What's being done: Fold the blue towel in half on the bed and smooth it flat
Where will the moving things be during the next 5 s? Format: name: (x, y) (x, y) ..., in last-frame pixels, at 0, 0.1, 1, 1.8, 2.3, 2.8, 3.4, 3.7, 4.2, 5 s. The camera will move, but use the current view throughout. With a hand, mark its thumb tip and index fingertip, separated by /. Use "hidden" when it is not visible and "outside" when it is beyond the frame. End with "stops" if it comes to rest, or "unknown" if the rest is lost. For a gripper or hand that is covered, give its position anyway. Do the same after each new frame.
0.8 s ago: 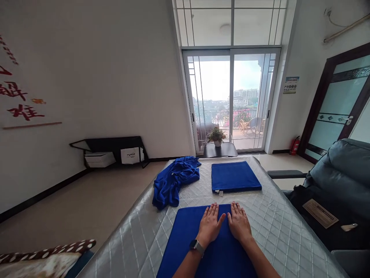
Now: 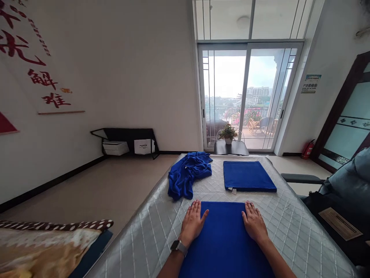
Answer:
blue towel: (223, 238) (224, 237) (223, 239) (223, 241) (223, 240) (222, 244) stops

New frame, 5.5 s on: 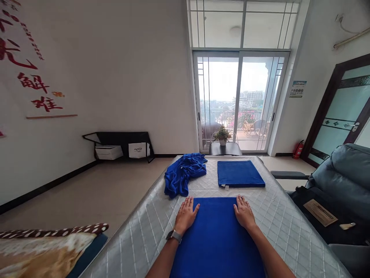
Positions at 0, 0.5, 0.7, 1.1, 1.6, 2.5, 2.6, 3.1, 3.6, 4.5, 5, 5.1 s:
left hand: (198, 206)/(194, 198) (220, 204)/(214, 195) (250, 211)/(246, 201) (230, 208)/(224, 199) (200, 207)/(194, 198) (198, 207)/(192, 198) (198, 207)/(192, 198) (200, 202)/(193, 196) (238, 226)/(235, 212) (199, 224)/(191, 212) (197, 222)/(188, 211) (201, 223)/(193, 210)
right hand: (235, 206)/(237, 197) (234, 209)/(237, 199) (235, 212)/(233, 201) (234, 208)/(237, 199) (234, 209)/(237, 199) (236, 214)/(239, 204) (235, 219)/(238, 207) (235, 222)/(239, 210) (237, 224)/(238, 211) (235, 222)/(239, 210) (238, 236)/(242, 221) (237, 235)/(242, 221)

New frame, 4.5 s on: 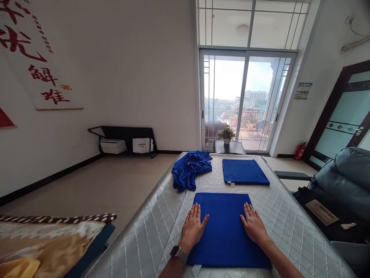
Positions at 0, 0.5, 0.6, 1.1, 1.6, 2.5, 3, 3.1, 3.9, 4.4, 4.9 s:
left hand: (208, 217)/(200, 206) (206, 215)/(197, 204) (210, 215)/(201, 204) (242, 236)/(238, 218) (206, 237)/(198, 219) (219, 245)/(213, 223) (232, 253)/(231, 230) (223, 251)/(220, 229) (203, 252)/(194, 231) (226, 243)/(219, 221) (231, 223)/(225, 208)
right hand: (241, 216)/(245, 205) (245, 229)/(248, 215) stops

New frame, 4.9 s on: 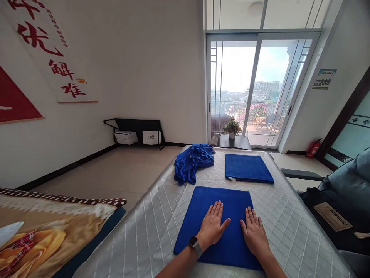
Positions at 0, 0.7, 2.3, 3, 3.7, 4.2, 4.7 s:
left hand: (228, 221)/(224, 205) (202, 215)/(196, 201) (204, 197)/(198, 188) unknown
right hand: (242, 223)/(246, 211) (241, 216)/(243, 205) (240, 201)/(243, 192) unknown

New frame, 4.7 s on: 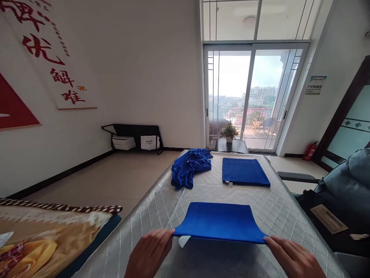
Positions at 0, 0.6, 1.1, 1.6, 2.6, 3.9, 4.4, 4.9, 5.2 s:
blue towel: (220, 222) (245, 223) (247, 150) (244, 171) stops
left hand: (167, 243)/(175, 236) (207, 181)/(212, 180) (224, 149)/(225, 148) (223, 181)/(226, 181) (231, 185)/(234, 179) unknown
right hand: outside/(264, 242) (284, 191)/(278, 186) (272, 153)/(270, 151) (267, 185)/(263, 183) (263, 186)/(261, 179) (267, 186)/(267, 184) unknown

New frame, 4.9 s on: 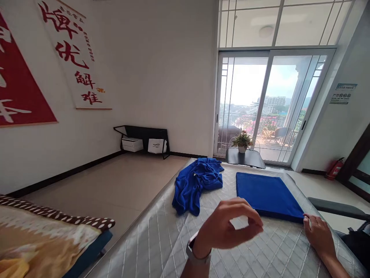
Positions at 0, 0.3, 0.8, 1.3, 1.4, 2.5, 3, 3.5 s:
blue towel: hidden (215, 180) (215, 180) (215, 180) (215, 180) (232, 215) (243, 235) (282, 259)
left hand: (213, 199)/(210, 193) (202, 192)/(202, 188) (207, 186)/(208, 185) (179, 183)/(181, 178) (176, 183)/(178, 178) (212, 198)/(216, 196) (194, 180)/(198, 177) (252, 201)/(256, 203)
right hand: (302, 221)/(301, 217) (305, 221)/(303, 217) (304, 222)/(301, 219) (304, 221)/(303, 218) (305, 221)/(303, 218) (247, 203)/(242, 202) (295, 216)/(286, 209) (258, 227)/(255, 226)

